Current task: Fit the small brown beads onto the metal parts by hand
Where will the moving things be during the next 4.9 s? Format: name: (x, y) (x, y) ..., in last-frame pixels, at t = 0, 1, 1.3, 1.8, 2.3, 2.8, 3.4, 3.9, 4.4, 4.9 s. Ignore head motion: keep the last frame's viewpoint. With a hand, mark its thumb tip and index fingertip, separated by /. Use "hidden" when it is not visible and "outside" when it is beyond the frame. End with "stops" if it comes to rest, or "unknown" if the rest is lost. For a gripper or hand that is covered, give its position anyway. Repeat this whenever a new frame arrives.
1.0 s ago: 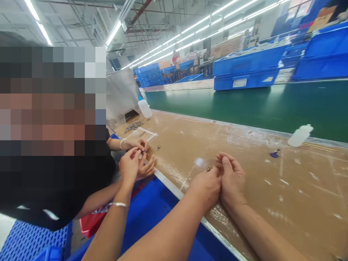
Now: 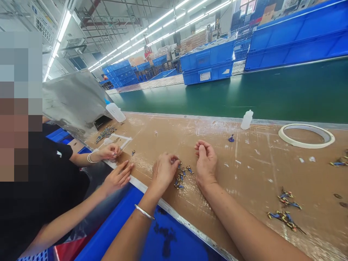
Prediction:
small blue and gold metal part: hidden (173, 158) (163, 162) (162, 184) (163, 186) (165, 185) outside outside (230, 252) (204, 170)
left hand: (178, 161)/(178, 161) (174, 158)/(172, 154) (166, 165)/(162, 163) (162, 187)/(157, 184) (164, 190)/(158, 187) (165, 188)/(162, 185) outside outside outside/(223, 249) (182, 172)/(183, 170)
right hand: (201, 145)/(198, 142) (197, 146)/(197, 142) (196, 147)/(195, 143) (194, 148)/(194, 145) (195, 148)/(194, 145) (186, 149)/(185, 146) outside outside outside/(229, 250) (205, 170)/(200, 168)

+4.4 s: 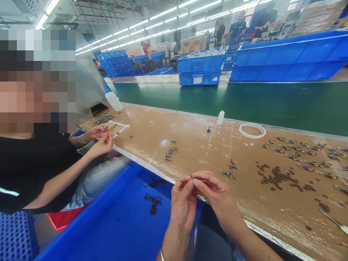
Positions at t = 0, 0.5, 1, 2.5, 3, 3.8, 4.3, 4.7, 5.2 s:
small blue and gold metal part: (192, 177) (186, 148) hidden hidden hidden hidden hidden hidden hidden
small blue and gold metal part: hidden hidden (177, 147) (179, 150) (179, 153) (187, 151) (189, 151) hidden hidden
left hand: (193, 181)/(190, 179) (171, 149)/(172, 149) (174, 147)/(175, 145) (179, 154)/(179, 151) (180, 157)/(175, 154) (166, 152)/(165, 154) (170, 149)/(171, 150) (181, 152)/(178, 148) (180, 154)/(179, 150)
right hand: (194, 181)/(192, 177) (187, 147)/(183, 147) (189, 145)/(186, 144) (181, 150)/(178, 152) (180, 152)/(178, 154) (189, 150)/(187, 153) (190, 145)/(186, 146) (183, 148)/(179, 147) (184, 149)/(179, 147)

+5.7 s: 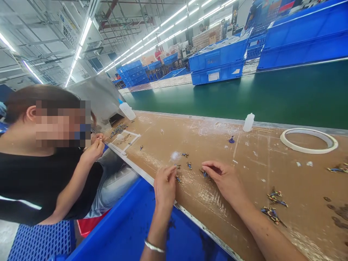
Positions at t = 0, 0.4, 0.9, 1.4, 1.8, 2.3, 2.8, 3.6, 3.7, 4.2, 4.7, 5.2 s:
small blue and gold metal part: (178, 167) (181, 165) (193, 177) (191, 179) (190, 181) (203, 173) hidden hidden hidden hidden hidden hidden
small blue and gold metal part: (178, 179) (178, 179) (178, 179) (178, 179) (178, 179) (178, 179) (182, 180) (189, 183) (189, 184) (190, 186) (192, 189) (191, 189)
left hand: (177, 171)/(180, 167) (178, 167)/(182, 165) (192, 181)/(187, 175) (189, 183)/(184, 178) (187, 184)/(187, 182) (182, 182)/(178, 177) (181, 176)/(184, 178) (188, 178)/(186, 186) (187, 179)/(186, 186) (190, 191)/(191, 189) (189, 200)/(195, 194) (187, 206)/(195, 194)
right hand: (204, 167)/(200, 168) (206, 164)/(201, 165) (196, 176)/(187, 174) (194, 179)/(184, 177) (195, 181)/(184, 180) (204, 168)/(203, 172) (203, 167)/(198, 165) (190, 182)/(186, 185) (190, 182)/(187, 186) (192, 184)/(190, 186) (193, 187)/(191, 189) (194, 187)/(192, 187)

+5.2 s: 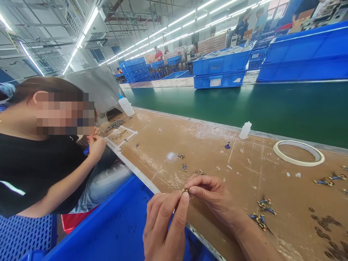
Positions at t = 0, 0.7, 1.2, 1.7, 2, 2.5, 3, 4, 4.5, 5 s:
small blue and gold metal part: (185, 191) (181, 192) (186, 183) hidden hidden hidden hidden hidden hidden hidden
small blue and gold metal part: (184, 167) (184, 167) (184, 167) (183, 167) (184, 170) (190, 178) (191, 179) hidden hidden hidden
small blue and gold metal part: (181, 157) (181, 157) (181, 157) (181, 157) (181, 157) (181, 157) (181, 157) (182, 156) (195, 172) (195, 171)
left hand: (180, 207)/(189, 196) (177, 197)/(180, 193) (188, 184)/(187, 187) (185, 166)/(185, 165) (179, 168)/(182, 166) (191, 180)/(187, 177) (189, 184)/(188, 183) (182, 158)/(186, 156) (196, 167)/(194, 168) (198, 174)/(196, 169)
right hand: (189, 189)/(186, 189) (183, 192)/(181, 195) (211, 159)/(210, 158) (208, 161)/(204, 161) (202, 163)/(198, 163) (191, 175)/(187, 177) (193, 178)/(189, 179) (203, 163)/(199, 163) (198, 166)/(193, 166) (198, 169)/(194, 169)

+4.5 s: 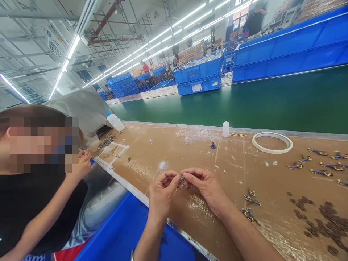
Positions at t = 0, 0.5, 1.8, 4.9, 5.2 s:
small blue and gold metal part: (182, 179) (182, 178) (177, 184) hidden hidden
left hand: (182, 175)/(181, 176) (184, 181)/(183, 176) (177, 189)/(177, 187) unknown
right hand: (183, 173)/(180, 173) (181, 177)/(181, 177) (178, 182)/(177, 185) unknown

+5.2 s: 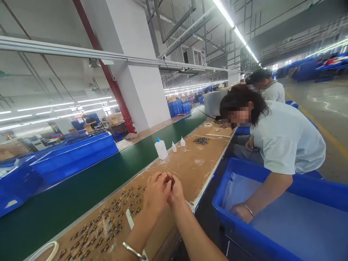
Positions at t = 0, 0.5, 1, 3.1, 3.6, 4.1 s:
handful of blue and gold metal parts: (171, 181) (153, 183) hidden hidden hidden hidden
large batch of blue and gold metal parts: (106, 223) (106, 223) (132, 214) (120, 215) (126, 206) (124, 206)
left hand: (167, 182)/(169, 177) (86, 243)/(89, 237) (113, 259)/(110, 221) (90, 227)/(87, 225) (117, 241)/(104, 216) (124, 216)/(113, 203)
right hand: (171, 170)/(167, 170) (147, 175)/(147, 175) (143, 210)/(140, 190) (128, 204)/(125, 198) (127, 236)/(115, 234) (129, 213)/(127, 194)

